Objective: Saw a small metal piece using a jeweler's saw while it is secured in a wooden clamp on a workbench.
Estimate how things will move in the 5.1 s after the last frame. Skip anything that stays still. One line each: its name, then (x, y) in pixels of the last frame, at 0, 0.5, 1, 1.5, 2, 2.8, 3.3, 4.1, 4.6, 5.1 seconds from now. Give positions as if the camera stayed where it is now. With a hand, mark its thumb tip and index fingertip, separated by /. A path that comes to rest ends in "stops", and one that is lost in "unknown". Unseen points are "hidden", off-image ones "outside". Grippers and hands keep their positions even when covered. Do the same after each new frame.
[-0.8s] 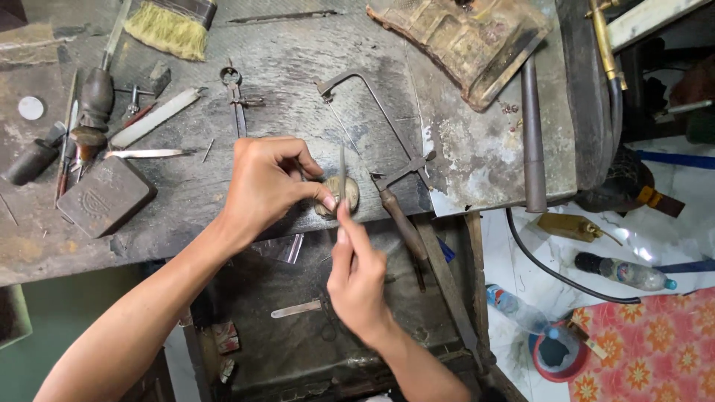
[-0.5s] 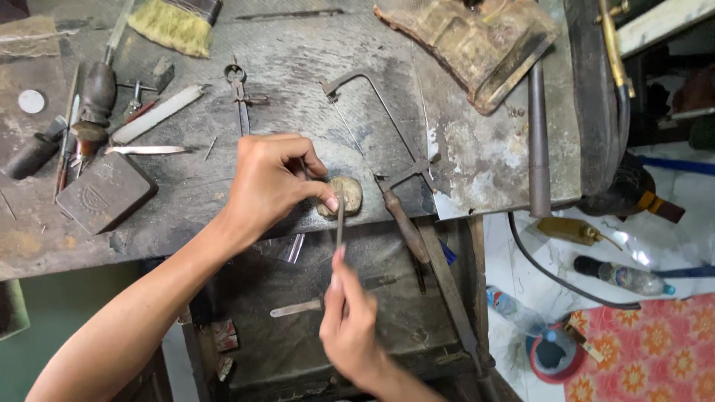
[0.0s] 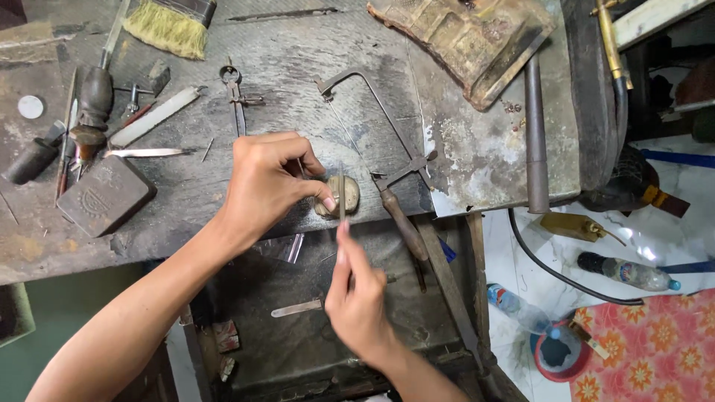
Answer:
slim metal hand file: (342, 208) (342, 187) (341, 202) (340, 236) (339, 241) (336, 248) (341, 220) (339, 229) (345, 195) (343, 194)
right hand: (338, 256)/(340, 226) (344, 239)/(340, 206) (341, 256)/(342, 220) (338, 293)/(339, 256) (336, 294)/(338, 261) (331, 302)/(331, 269) (334, 274)/(338, 243) (331, 281)/(335, 250) (338, 246)/(339, 213) (339, 249)/(341, 215)

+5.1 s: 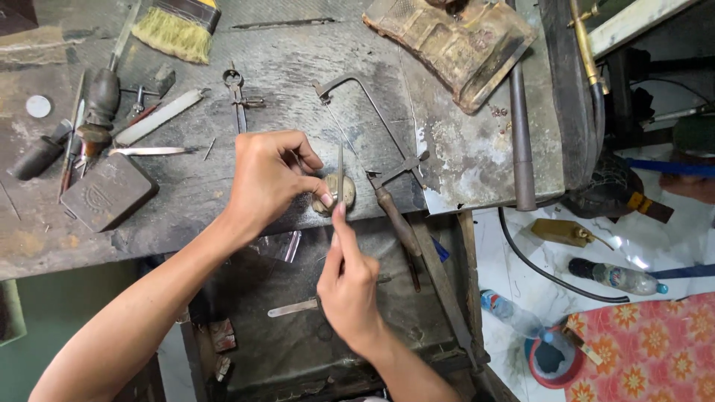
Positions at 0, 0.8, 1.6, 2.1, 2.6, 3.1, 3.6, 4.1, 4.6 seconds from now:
slim metal hand file: (340, 189) (341, 184) (342, 180) (338, 198) (334, 234) (339, 230) (340, 214) (340, 188) (337, 174)
right hand: (336, 241)/(337, 208) (333, 234)/(336, 202) (335, 231)/(338, 200) (332, 251)/(335, 218) (329, 287)/(331, 257) (336, 281)/(335, 251) (339, 265)/(338, 234) (342, 238)/(338, 205) (345, 223)/(334, 196)

